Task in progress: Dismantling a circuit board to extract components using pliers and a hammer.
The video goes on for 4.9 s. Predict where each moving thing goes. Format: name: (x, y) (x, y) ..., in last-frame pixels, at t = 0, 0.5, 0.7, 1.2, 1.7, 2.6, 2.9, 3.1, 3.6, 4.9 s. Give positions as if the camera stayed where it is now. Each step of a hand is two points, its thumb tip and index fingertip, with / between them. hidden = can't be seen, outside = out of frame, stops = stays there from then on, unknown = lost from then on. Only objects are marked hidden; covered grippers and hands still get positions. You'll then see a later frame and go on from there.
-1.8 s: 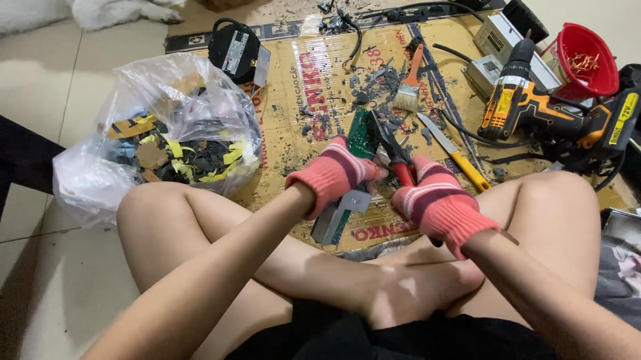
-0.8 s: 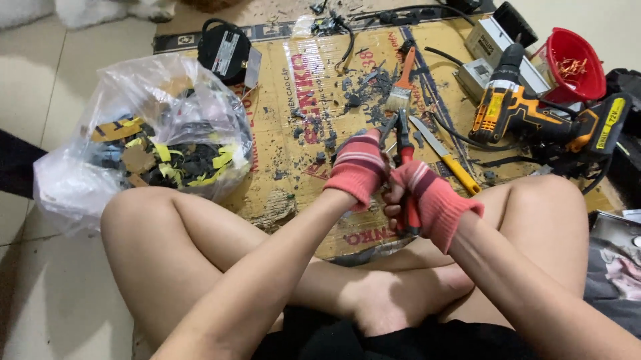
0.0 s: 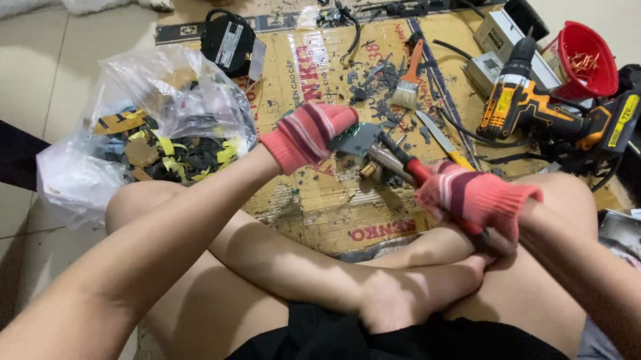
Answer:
green circuit board with metal heat sink: (340, 138) (355, 125) (355, 121) (330, 142) (347, 161) (344, 151) (341, 167) (337, 159) (343, 150) (351, 145)
red and black pliers: (421, 175) (430, 159) (426, 149) (419, 144) (424, 148) (406, 189) (432, 175) (423, 193) (395, 202) (393, 194)
left hand: (347, 127)/(351, 131) (357, 132)/(369, 117) (366, 122)/(373, 116) (354, 136)/(349, 122) (360, 132)/(370, 130) (355, 134)/(356, 128) (348, 138)/(368, 139) (356, 139)/(359, 138) (358, 145)/(358, 136) (357, 156)/(353, 136)
right hand: (435, 208)/(424, 183) (435, 185)/(428, 162) (431, 183)/(427, 154) (420, 184)/(396, 165) (439, 184)/(414, 152) (424, 218)/(380, 190) (446, 212)/(412, 188) (436, 219)/(395, 192) (388, 230)/(368, 201) (378, 219)/(379, 203)

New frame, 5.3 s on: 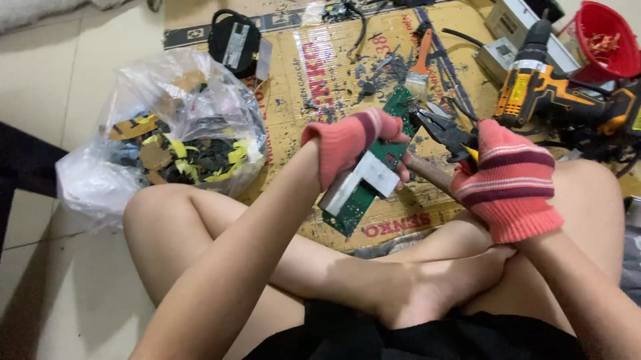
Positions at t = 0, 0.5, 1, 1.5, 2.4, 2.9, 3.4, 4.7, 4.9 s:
green circuit board with metal heat sink: (371, 162) (382, 167) (377, 173) (363, 167) (356, 170) (351, 166) (344, 157) (359, 142) (358, 162)
red and black pliers: (465, 150) (463, 176) (482, 159) (433, 198) (429, 197) (420, 192) (419, 193) (435, 164) (447, 136)
left hand: (397, 136)/(404, 142) (399, 144)/(413, 157) (391, 147)/(409, 150) (392, 159)/(391, 152) (375, 171)/(373, 150) (369, 166)/(370, 149) (363, 159)/(369, 151) (367, 153)/(365, 142) (370, 159)/(372, 154)
right hand: (462, 167)/(481, 152) (460, 192)/(457, 173) (469, 180)/(483, 160) (434, 207)/(441, 217) (439, 203)/(453, 210) (424, 199)/(451, 205) (430, 201)/(443, 201) (436, 182)/(445, 184) (448, 161)/(453, 149)

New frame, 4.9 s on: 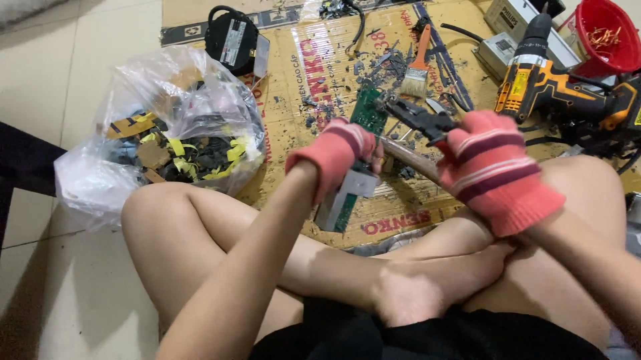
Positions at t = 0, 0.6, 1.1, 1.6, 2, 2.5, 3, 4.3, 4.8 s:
green circuit board with metal heat sink: (355, 160) (350, 144) (349, 126) (344, 132) (328, 137) (345, 135) (362, 153) (359, 149) (345, 128)
red and black pliers: (444, 133) (470, 151) (435, 198) (417, 201) (407, 197) (405, 183) (451, 143) (432, 157) (412, 163)
left hand: (366, 157)/(368, 152) (362, 143)/(368, 139) (349, 128)/(354, 114) (338, 145)/(340, 115) (341, 147)/(340, 114) (350, 148)/(343, 112) (380, 158)/(381, 136) (377, 147)/(370, 128) (364, 136)/(373, 128)
right hand: (445, 159)/(450, 147) (463, 172)/(458, 174) (444, 212)/(433, 215) (417, 197)/(443, 205) (402, 199)/(420, 203) (401, 206)/(398, 213) (452, 160)/(460, 157) (429, 170)/(435, 182) (405, 177)/(410, 183)

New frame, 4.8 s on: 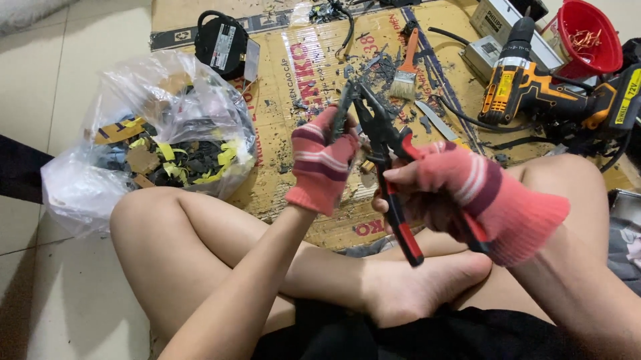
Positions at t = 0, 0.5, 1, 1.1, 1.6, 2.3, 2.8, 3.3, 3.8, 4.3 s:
green circuit board with metal heat sink: (338, 130) (344, 157) (336, 159) (341, 167) (349, 170) (336, 146) (357, 168) (365, 169) (361, 184) (364, 190)
red and black pliers: (403, 163) (416, 164) (438, 160) (430, 170) (427, 162) (418, 175) (437, 150) (442, 147) (430, 153) (432, 146)
left hand: (356, 137)/(365, 129) (348, 158)/(364, 139) (341, 152)/(351, 138) (343, 149)/(362, 137) (355, 160)/(375, 148) (341, 158)/(338, 147) (362, 159)/(371, 145) (371, 157)/(381, 145) (359, 169)/(367, 153) (360, 176)/(367, 156)
right hand: (396, 176)/(400, 183) (415, 187)/(412, 192) (435, 180)/(436, 185) (430, 186)/(430, 186) (429, 182)/(436, 184) (417, 199)/(415, 208) (433, 170)/(446, 169) (439, 172)/(454, 169) (429, 167)/(445, 163) (429, 152)/(440, 133)

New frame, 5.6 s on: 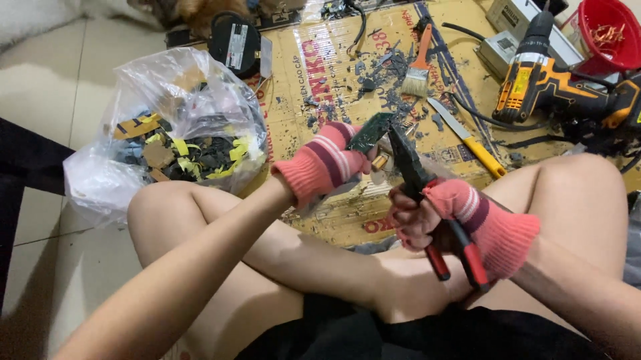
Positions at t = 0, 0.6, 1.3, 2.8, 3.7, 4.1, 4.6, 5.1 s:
green circuit board with metal heat sink: (354, 155) (359, 160) (360, 138) (348, 171) (344, 172) (347, 163) (354, 150) (356, 161)
red and black pliers: (427, 200) (417, 162) (420, 160) (434, 131) (412, 146) (417, 152) (416, 184) (411, 237)
left hand: (357, 163)/(371, 163) (359, 162)/(383, 155) (364, 158)/(359, 147) (355, 170)/(374, 165) (365, 154)/(352, 142) (374, 145)/(370, 161) (363, 159)/(377, 130) (350, 152)/(370, 139)
right hand: (429, 228)/(419, 207) (407, 178)/(401, 173) (408, 174)/(413, 182) (438, 144)/(437, 127) (413, 150)/(423, 134) (414, 170)/(419, 158) (409, 207)/(397, 185) (403, 252)/(384, 229)

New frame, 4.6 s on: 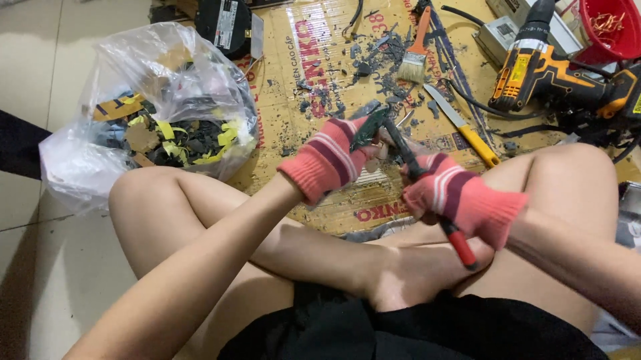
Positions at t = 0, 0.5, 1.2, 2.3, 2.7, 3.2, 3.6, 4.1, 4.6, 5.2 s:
green circuit board with metal heat sink: (359, 142) (360, 153) (375, 140) (333, 126) (321, 153) (349, 180) (341, 163) (368, 129) (349, 152) (342, 166)
red and black pliers: (421, 180) (415, 233) (466, 146) (451, 173) (414, 178) (423, 140) (416, 143) (425, 196) (454, 149) (458, 143)
left hand: (367, 152)/(383, 122) (354, 145)/(376, 132) (408, 137)/(395, 123) (364, 108)/(329, 84) (347, 123)/(347, 126) (379, 146)/(381, 156) (361, 147)/(355, 139) (359, 125)/(368, 122) (379, 160)/(370, 145) (379, 172)/(374, 175)
right hand: (413, 203)/(402, 180) (405, 249)/(386, 225) (440, 162)/(465, 151) (448, 176)/(424, 166) (418, 199)/(378, 180) (414, 169)/(434, 122) (410, 163)/(412, 140) (437, 221)/(409, 194) (448, 163)/(465, 136) (459, 150)/(450, 118)

